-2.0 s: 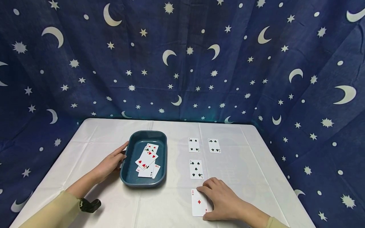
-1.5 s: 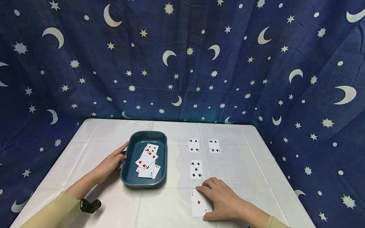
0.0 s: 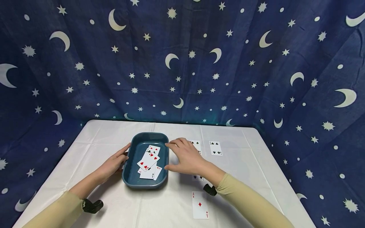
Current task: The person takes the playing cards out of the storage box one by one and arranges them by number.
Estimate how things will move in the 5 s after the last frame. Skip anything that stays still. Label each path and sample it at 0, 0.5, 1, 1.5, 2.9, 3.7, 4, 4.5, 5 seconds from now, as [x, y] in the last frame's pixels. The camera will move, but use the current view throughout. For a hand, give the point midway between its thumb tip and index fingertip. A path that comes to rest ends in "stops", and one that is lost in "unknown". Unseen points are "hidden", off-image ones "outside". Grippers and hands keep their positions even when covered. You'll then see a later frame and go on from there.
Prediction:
four of hearts playing card: [148, 161] [148, 161] [147, 160] [147, 160] [146, 158] [162, 145] [177, 141] [211, 142] [233, 145]
right hand: [166, 156] [149, 159] [148, 162] [148, 162] [148, 162] [164, 146] [178, 142] [212, 143] [235, 146]

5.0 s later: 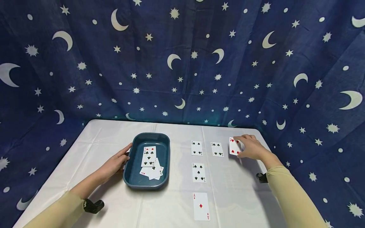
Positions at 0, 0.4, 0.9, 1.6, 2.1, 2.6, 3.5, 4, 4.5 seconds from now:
right hand: [237, 147] [242, 152] [242, 152] [242, 152] [241, 148] [229, 140] [186, 142] [160, 146] [149, 153]

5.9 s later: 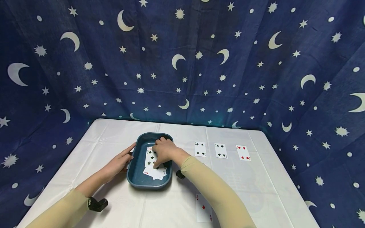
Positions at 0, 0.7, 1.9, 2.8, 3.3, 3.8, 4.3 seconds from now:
five of clubs playing card: [152, 158] [154, 153] [202, 148] [227, 165] [229, 174] stops
right hand: [153, 160] [155, 154] [203, 148] [229, 166] [231, 175] [230, 177] [230, 177]

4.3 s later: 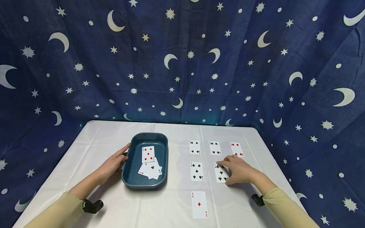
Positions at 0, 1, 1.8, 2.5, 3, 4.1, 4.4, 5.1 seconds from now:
right hand: [224, 174] [211, 156] [167, 145] [149, 151] [148, 155] [151, 159] [148, 158] [154, 150]

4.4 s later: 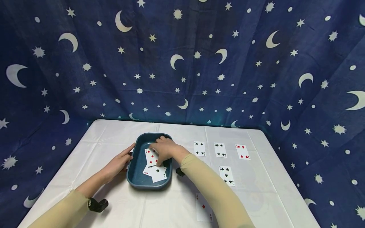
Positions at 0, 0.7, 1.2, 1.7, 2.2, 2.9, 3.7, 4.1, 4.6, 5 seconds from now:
five of diamonds playing card: [152, 157] [158, 150] [180, 147] [209, 149] [235, 155] [253, 169] [252, 176] stops
right hand: [153, 158] [159, 151] [180, 146] [210, 150] [238, 156] [255, 171] [254, 179] stops

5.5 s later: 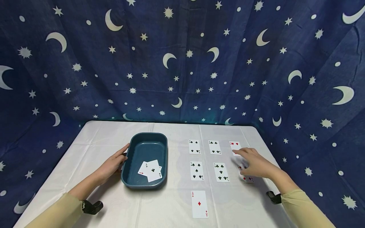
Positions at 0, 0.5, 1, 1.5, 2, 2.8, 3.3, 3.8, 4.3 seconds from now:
right hand: [239, 162] [212, 152] [175, 154] [152, 161] [151, 169] [154, 170] stops

